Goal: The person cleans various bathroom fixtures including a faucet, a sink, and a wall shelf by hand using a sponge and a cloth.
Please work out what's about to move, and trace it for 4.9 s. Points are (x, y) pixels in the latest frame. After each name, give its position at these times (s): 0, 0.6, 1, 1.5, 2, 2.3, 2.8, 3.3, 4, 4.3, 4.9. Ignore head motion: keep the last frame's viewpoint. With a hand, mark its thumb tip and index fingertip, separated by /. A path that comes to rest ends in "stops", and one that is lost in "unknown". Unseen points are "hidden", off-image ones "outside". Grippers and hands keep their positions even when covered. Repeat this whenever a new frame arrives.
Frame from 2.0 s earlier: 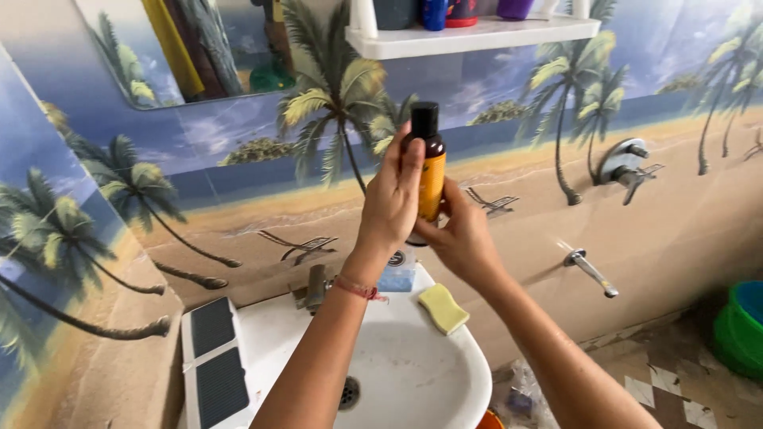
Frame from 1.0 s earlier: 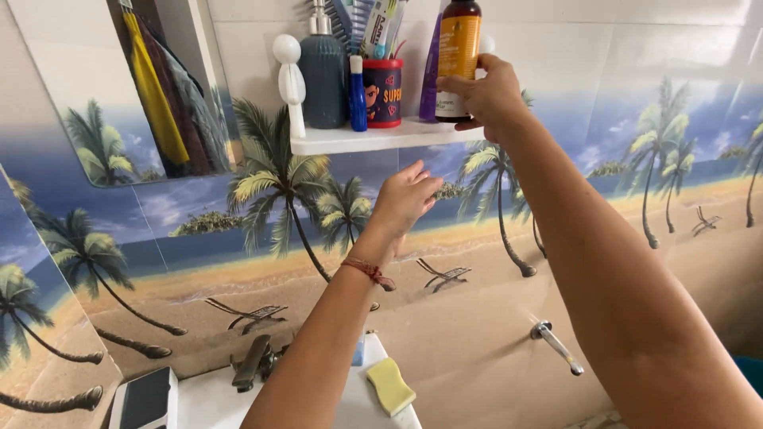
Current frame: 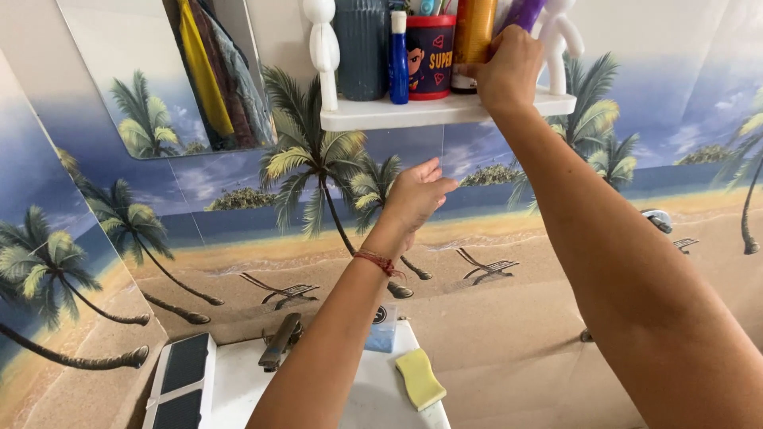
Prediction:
amber bottle with orange label: (473, 36) (478, 59) hidden hidden hidden hidden hidden hidden hidden hidden hidden
purple tube: (525, 14) (558, 271) (558, 271) hidden hidden hidden hidden hidden hidden hidden hidden
white soap case with two dark panels: (182, 387) (182, 387) (182, 387) (182, 387) (182, 387) (182, 387) (182, 387) (182, 387) (182, 387) (182, 387) (172, 407)
left hand: (455, 182)/(433, 160) (468, 193)/(450, 183) (526, 321)/(504, 285) outside outside/(405, 410) outside/(398, 412) (391, 350)/(361, 330) (376, 320)/(358, 319) (336, 365)/(329, 362) (236, 423)/(192, 422) outside/(171, 417)
right hand: (461, 67)/(492, 56) (479, 67)/(501, 53) (570, 248)/(570, 244) outside (455, 418)/(452, 400) (443, 427)/(450, 400) (410, 353)/(413, 335) (391, 340)/(398, 300) (378, 349)/(383, 320) (331, 389)/(335, 361) (278, 420)/(286, 391)

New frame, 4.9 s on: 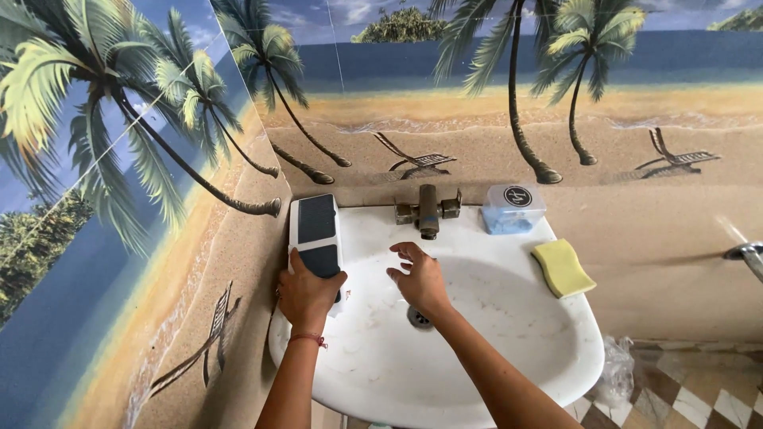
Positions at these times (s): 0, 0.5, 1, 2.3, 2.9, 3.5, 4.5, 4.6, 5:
white soap case with two dark panels: (316, 242) (319, 242) (307, 243) (316, 241) (345, 280) (417, 330) (755, 358) outside (700, 340)
left hand: (346, 277)/(290, 250) (345, 272)/(300, 252) (333, 273)/(296, 250) (336, 265)/(291, 230) (364, 300)/(303, 269) (425, 339)/(366, 288) (648, 351)/(624, 279) (668, 364)/(632, 291) (590, 339)/(562, 322)
right hand: (389, 272)/(395, 249) (357, 284)/(348, 292) (346, 293)/(333, 300) (457, 258)/(453, 255) (398, 281)/(397, 281) (423, 283)/(417, 298) (686, 304)/(657, 303) (702, 314)/(673, 314) (672, 346)/(655, 345)

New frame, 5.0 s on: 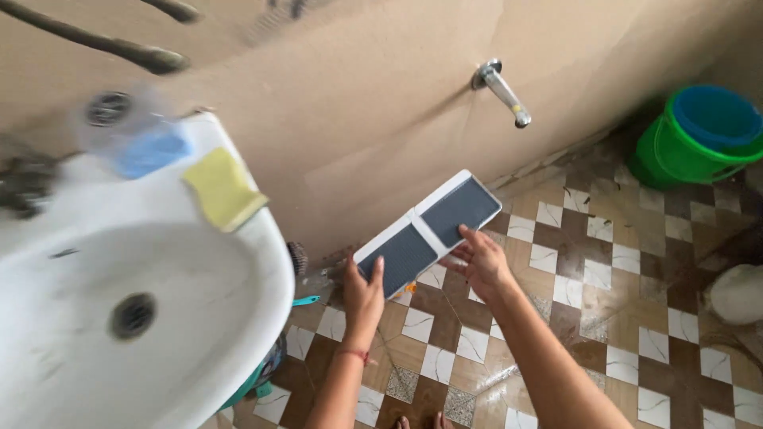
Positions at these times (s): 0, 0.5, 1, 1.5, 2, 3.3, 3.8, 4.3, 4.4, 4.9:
white soap case with two dark panels: (426, 232) (426, 255) (423, 277) (402, 310) (387, 290) (391, 296) stops
orange plastic mug: (410, 287) (410, 287) (377, 264) (347, 276) (337, 275) (349, 280) stops
checked cloth: (296, 259) (296, 259) (296, 259) (296, 259) (296, 259) (284, 251) (379, 247) (472, 170) (472, 146) (500, 114)
left hand: (379, 257)/(357, 247) (393, 277)/(389, 270) (367, 283)/(350, 291) (332, 298)/(322, 293) (327, 295)/(323, 297) (284, 258)/(270, 265) (385, 260)/(373, 255) (482, 174)/(455, 157) (492, 159)/(469, 144) (529, 113)/(507, 97)
right hand: (463, 228)/(454, 231) (450, 253)/(445, 254) (445, 277)/(439, 277) (420, 305)/(415, 306) (403, 288)/(399, 290) (391, 248)/(387, 246) (400, 241)/(408, 237) (485, 128)/(480, 130) (507, 98)/(501, 100) (544, 82)/(548, 85)

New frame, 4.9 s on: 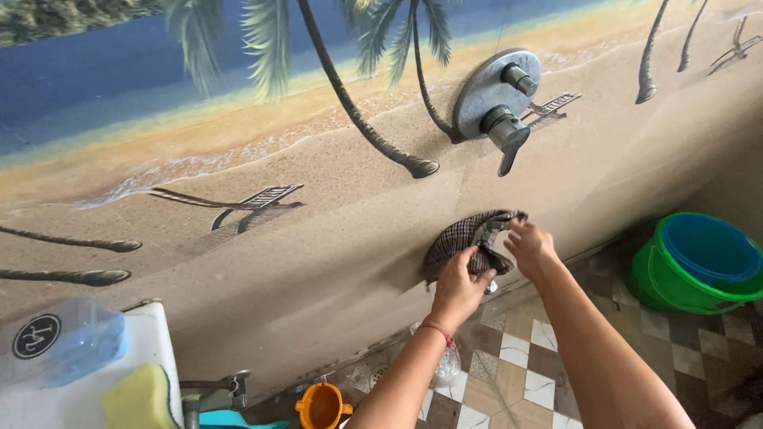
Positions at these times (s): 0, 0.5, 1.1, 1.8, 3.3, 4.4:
checked cloth: (475, 242) (448, 252) (478, 252) stops
left hand: (493, 273)/(473, 249) (507, 251)/(495, 229) (497, 253)/(489, 227) (352, 331)/(345, 296) (113, 370)/(126, 361) outside
right hand: (515, 222)/(520, 221) (489, 242)/(488, 236) (437, 254)/(428, 233) (315, 302)/(304, 299) (108, 381)/(96, 392) outside

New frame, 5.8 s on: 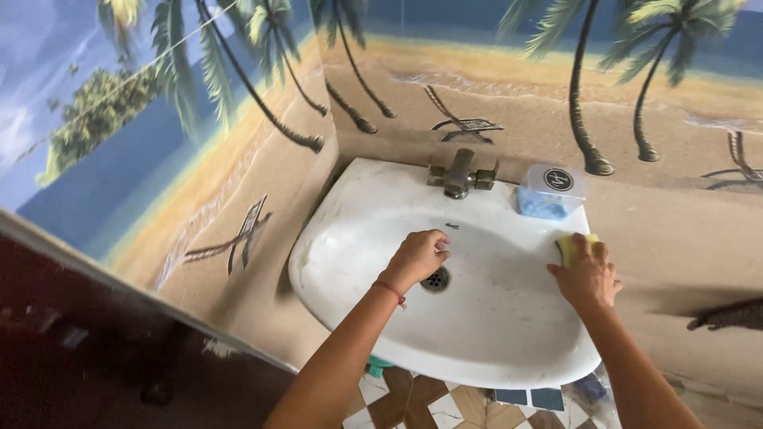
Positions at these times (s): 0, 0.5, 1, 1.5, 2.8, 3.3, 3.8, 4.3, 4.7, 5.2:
yellow and green sponge: (575, 248) (493, 247) (451, 221) (445, 223) (443, 328) (445, 315) (420, 337) (427, 256) (379, 146) (385, 100)
left hand: (446, 255)/(445, 243) (424, 223)/(423, 210) (436, 165)/(434, 159) (430, 170)/(433, 156) (375, 297)/(371, 295) (377, 283)/(372, 283) (379, 286)/(374, 288) (379, 288)/(372, 291) (381, 289)/(370, 299) (384, 294)/(369, 307)
right hand: (548, 268)/(573, 236) (499, 239)/(501, 229) (469, 202)/(447, 203) (459, 205)/(435, 206) (449, 335)/(449, 327) (456, 323)/(459, 321) (424, 345)/(441, 351) (426, 245)/(413, 224) (366, 125)/(374, 147) (371, 90)/(384, 108)

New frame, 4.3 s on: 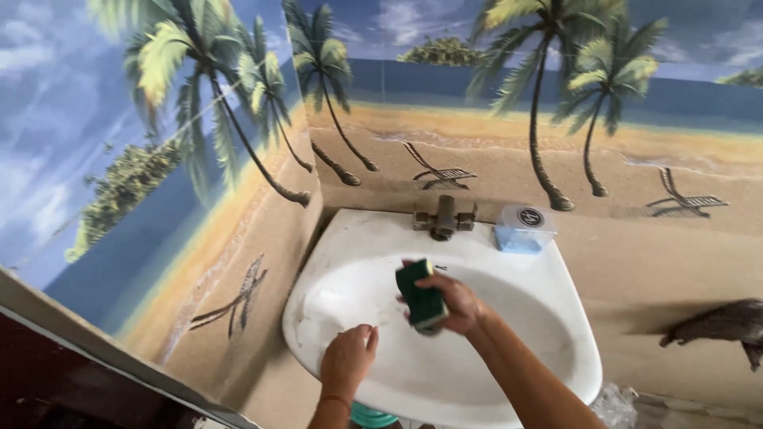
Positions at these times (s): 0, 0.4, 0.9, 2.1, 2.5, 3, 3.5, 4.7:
yellow and green sponge: (421, 294) (366, 194) (369, 153) (365, 281) (428, 308) (465, 306) (526, 307) (545, 248)
left hand: (376, 330)/(369, 334) (377, 331)/(367, 343) (380, 335)/(367, 351) (365, 340)/(361, 351) (388, 341)/(382, 335) (424, 305)/(420, 295) (461, 303)/(456, 298) (524, 229)/(515, 188)
right hand: (419, 283)/(404, 264) (353, 176)/(361, 195) (356, 145)/(368, 159) (345, 265)/(367, 289) (411, 288)/(426, 315) (451, 284)/(453, 307) (513, 282)/(525, 312) (537, 237)/(545, 261)

